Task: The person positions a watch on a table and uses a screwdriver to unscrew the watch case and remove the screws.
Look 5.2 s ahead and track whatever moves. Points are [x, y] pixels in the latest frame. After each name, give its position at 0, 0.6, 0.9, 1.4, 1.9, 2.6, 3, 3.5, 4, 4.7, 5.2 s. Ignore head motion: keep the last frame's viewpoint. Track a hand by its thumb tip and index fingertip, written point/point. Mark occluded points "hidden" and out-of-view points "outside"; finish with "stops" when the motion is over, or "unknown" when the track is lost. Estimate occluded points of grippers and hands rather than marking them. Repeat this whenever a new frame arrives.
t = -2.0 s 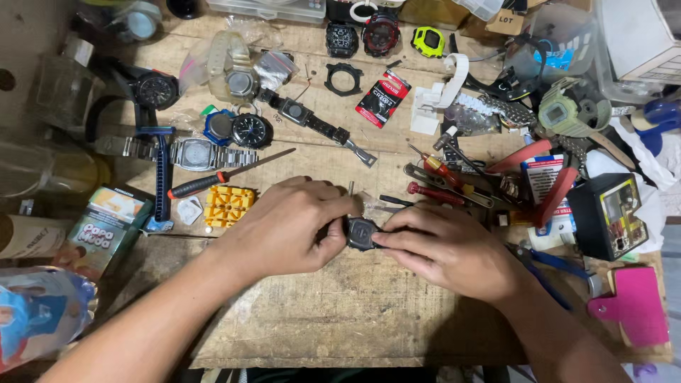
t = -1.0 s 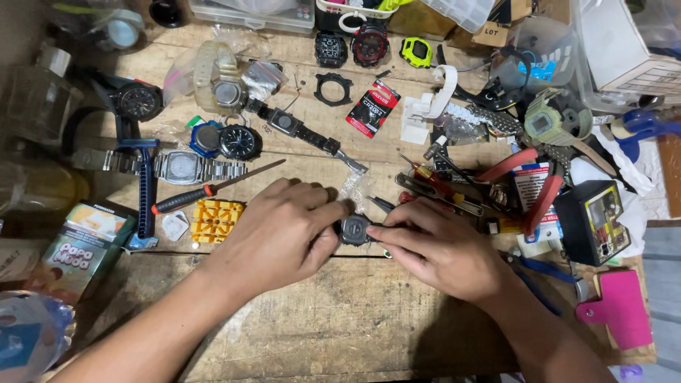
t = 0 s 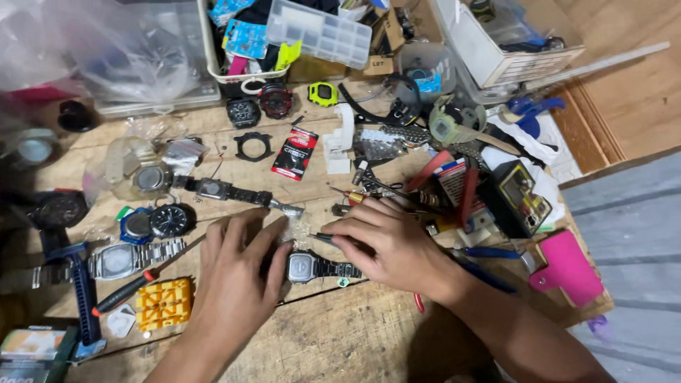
black metal-band wristwatch: [302, 267] [320, 264] [303, 262] stops
small black precision screwdriver: [325, 237] [325, 237] [325, 237] [325, 237] [333, 235] [332, 234] [326, 235] [336, 228] [335, 231] [339, 242] [334, 242]
crumpled clear plastic scrap: [296, 228] [317, 250] [369, 172] hidden hidden hidden hidden hidden hidden hidden hidden
left hand: [287, 251]/[285, 219] [316, 263]/[311, 250] [310, 267]/[306, 234] [315, 290]/[310, 244] [311, 280]/[305, 244] [315, 282]/[308, 258] [313, 278]/[307, 260] [314, 279]/[309, 256] [311, 280]/[308, 257] [310, 277]/[308, 256] [311, 277]/[306, 262]
right hand: [333, 240]/[324, 231] [329, 256]/[318, 240] [383, 186]/[373, 166] [377, 195]/[369, 190] [345, 243]/[349, 237] [344, 237]/[347, 234] [334, 237]/[332, 234] [329, 244]/[322, 207] [327, 244]/[324, 220] [329, 248]/[321, 235] [327, 243]/[320, 232]

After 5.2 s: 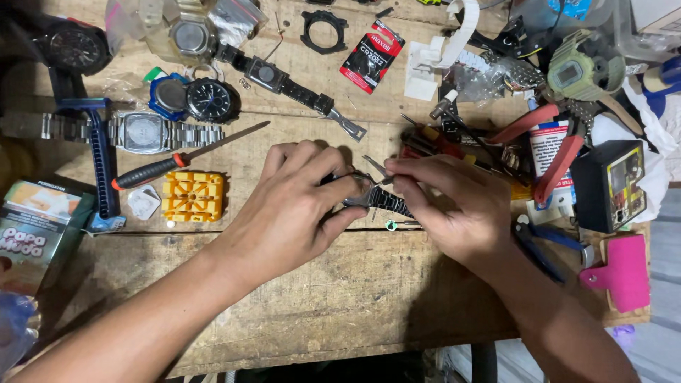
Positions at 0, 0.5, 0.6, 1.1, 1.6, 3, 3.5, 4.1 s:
small black precision screwdriver: [394, 180] [394, 183] [393, 182] [394, 184] [390, 185] [412, 201] [411, 200] [401, 218]
right hand: [396, 180]/[393, 164] [384, 191]/[403, 181] [387, 184]/[399, 177] [387, 193]/[396, 181] [383, 192]/[393, 180] [391, 196]/[390, 185] [388, 199]/[391, 186] [377, 209]/[372, 203]

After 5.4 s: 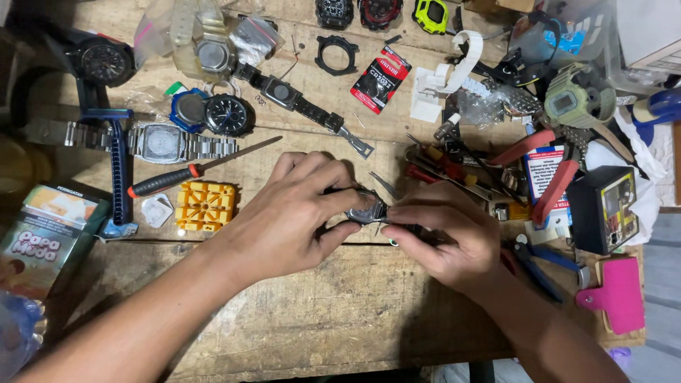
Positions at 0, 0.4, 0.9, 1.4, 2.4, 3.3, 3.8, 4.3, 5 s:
small black precision screwdriver: [413, 228] [413, 225] [414, 191] [383, 188] [383, 189] [390, 206] [385, 198] [390, 206] [390, 200]
left hand: [361, 231]/[373, 209] [358, 232]/[374, 202] [324, 232]/[357, 208] [351, 250]/[361, 205] [351, 248]/[361, 203] [351, 253]/[359, 205] [355, 254]/[362, 203] [379, 250]/[360, 202] [377, 249]/[363, 201]
right hand: [382, 231]/[393, 215] [389, 220]/[391, 209] [415, 196]/[426, 187] [386, 191]/[390, 182] [374, 187]/[380, 177] [366, 194]/[365, 188] [366, 194]/[375, 183] [364, 197]/[368, 183] [373, 187]/[372, 177]

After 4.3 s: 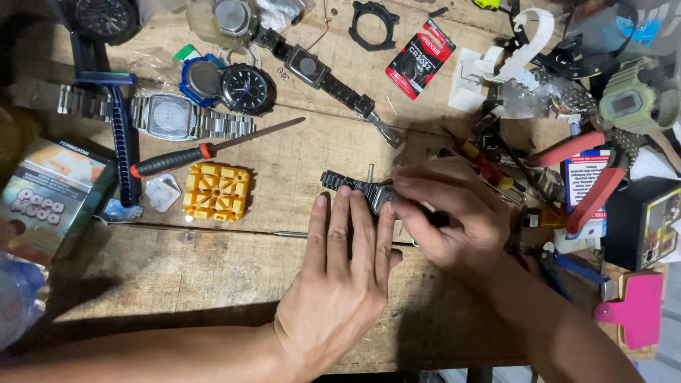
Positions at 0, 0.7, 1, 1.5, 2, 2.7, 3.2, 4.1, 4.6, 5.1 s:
small black precision screwdriver: [424, 210] [424, 203] [410, 185] [425, 220] [429, 220] [419, 216] [419, 206] [425, 226] stops
left hand: [404, 255]/[388, 201] [401, 253]/[392, 200] [402, 253]/[392, 202] [403, 255]/[389, 205] [401, 254]/[394, 202] [400, 254]/[390, 200] [401, 252]/[370, 212] [399, 253]/[386, 200] [400, 253]/[388, 202] [396, 251]/[379, 202]
right hand: [392, 196]/[402, 183] [404, 186]/[406, 175] [406, 187]/[410, 172] [393, 206]/[397, 195] [401, 204]/[401, 196] [393, 211]/[399, 196] [378, 233]/[387, 216] [392, 218]/[394, 203] [384, 219]/[394, 207] [385, 219]/[392, 210]

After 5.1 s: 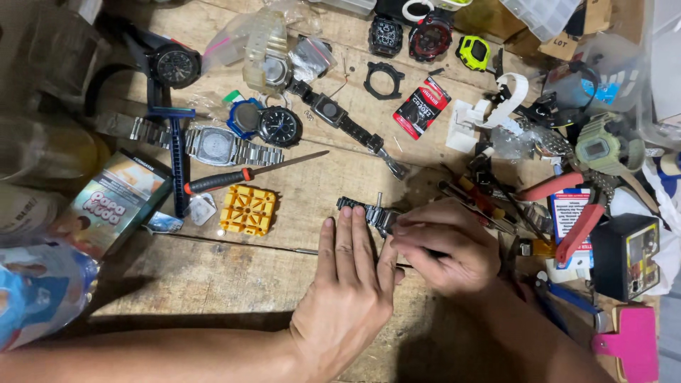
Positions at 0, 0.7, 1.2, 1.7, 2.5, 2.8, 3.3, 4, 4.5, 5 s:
small black precision screwdriver: [429, 250] [436, 248] [432, 243] [431, 242] [435, 252] [431, 244] [428, 242] [422, 212] [427, 217] [432, 221]
right hand: [394, 241]/[401, 232] [411, 233]/[406, 226] [395, 235]/[407, 221] [393, 235]/[409, 218] [414, 240]/[401, 226] [393, 235]/[407, 221] [398, 238]/[399, 230] [423, 213]/[430, 208] [415, 211]/[420, 207] [413, 213]/[422, 207]

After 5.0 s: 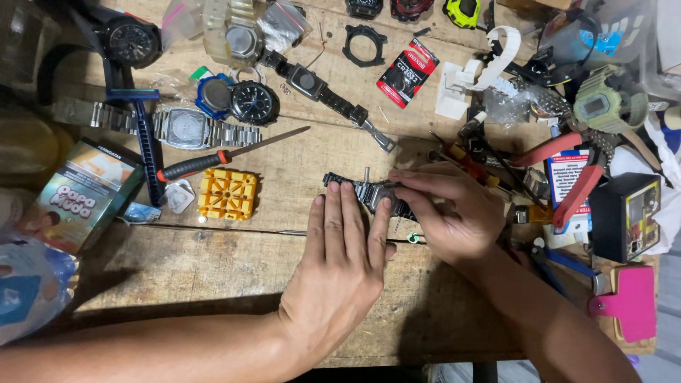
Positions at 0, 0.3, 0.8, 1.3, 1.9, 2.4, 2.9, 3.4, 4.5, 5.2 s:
small black precision screwdriver: [417, 191] [415, 194] [421, 211] [421, 210] [422, 205] [420, 202] [420, 196] [417, 187] [448, 194] [439, 197]
right hand: [398, 184]/[406, 177] [390, 188]/[404, 181] [385, 197]/[389, 186] [389, 190]/[391, 182] [386, 194]/[394, 183] [387, 195]/[399, 180] [387, 189]/[402, 174] [405, 182]/[417, 171] [419, 193]/[435, 182] [408, 203]/[428, 181]

